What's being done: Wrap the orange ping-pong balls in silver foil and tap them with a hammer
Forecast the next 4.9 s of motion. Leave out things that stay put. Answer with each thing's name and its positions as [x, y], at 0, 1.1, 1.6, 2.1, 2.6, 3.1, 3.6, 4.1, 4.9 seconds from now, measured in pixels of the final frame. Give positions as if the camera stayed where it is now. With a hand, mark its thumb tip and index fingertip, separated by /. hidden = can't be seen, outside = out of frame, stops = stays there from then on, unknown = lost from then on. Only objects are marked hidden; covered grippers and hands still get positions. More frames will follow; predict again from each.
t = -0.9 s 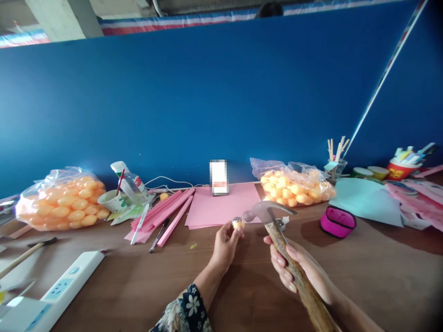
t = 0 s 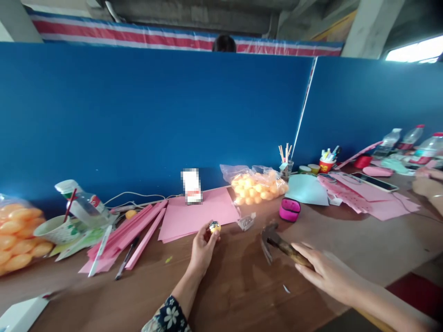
claw hammer with wooden handle: [299, 257] [264, 247] stops
right hand: [298, 261]/[288, 248] [259, 223]/[255, 222] [243, 219]/[245, 224] [243, 218]/[244, 222] [242, 219]/[242, 223] [230, 216]/[231, 217] [219, 226]/[220, 227] [219, 229]/[219, 230] [219, 229]/[218, 230]

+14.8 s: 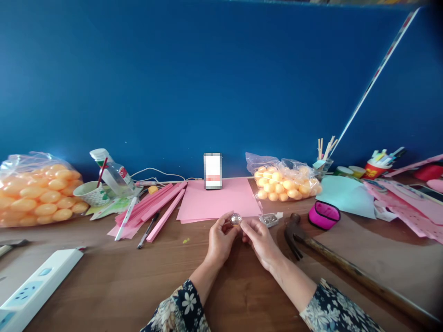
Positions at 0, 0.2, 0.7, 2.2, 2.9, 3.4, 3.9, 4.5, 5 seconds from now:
right hand: [242, 222]/[241, 226] [242, 222]/[241, 226] [243, 223]/[241, 227] [241, 222]/[241, 226] [246, 218]/[244, 221] [244, 220]/[242, 219] [243, 222]/[239, 216] [255, 217]/[254, 221] [252, 219]/[250, 222]

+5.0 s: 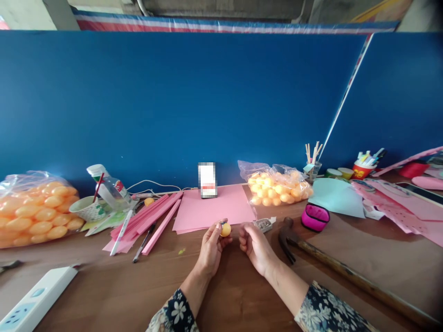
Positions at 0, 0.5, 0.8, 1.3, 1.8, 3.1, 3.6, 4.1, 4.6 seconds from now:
claw hammer with wooden handle: [326, 260] [326, 260] [324, 260] [320, 269] [291, 279] [278, 276] [271, 275] [271, 275] [315, 266]
orange ping-pong ball partly covered in silver: [225, 229] [223, 226] [227, 229] [227, 230] [231, 233] stops
left hand: [221, 225]/[226, 219] [227, 228]/[223, 215] [235, 234]/[227, 217] [235, 236]/[227, 219] [239, 240]/[232, 224] [238, 238]/[231, 223] [239, 241]/[234, 227] stops
right hand: [244, 225]/[243, 228] [298, 257]/[292, 244] [329, 263]/[321, 250] [325, 274]/[318, 258] [286, 282]/[277, 268] [270, 271]/[265, 259] [265, 274]/[259, 263] [265, 275]/[260, 265] [314, 268]/[307, 255]

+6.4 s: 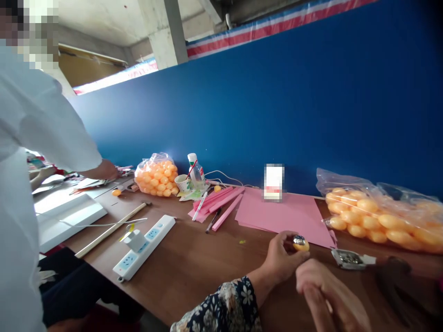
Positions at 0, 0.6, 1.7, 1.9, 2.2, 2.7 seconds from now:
left hand: [311, 255]/[301, 236] [304, 245]/[298, 229] [299, 238]/[294, 225] stops

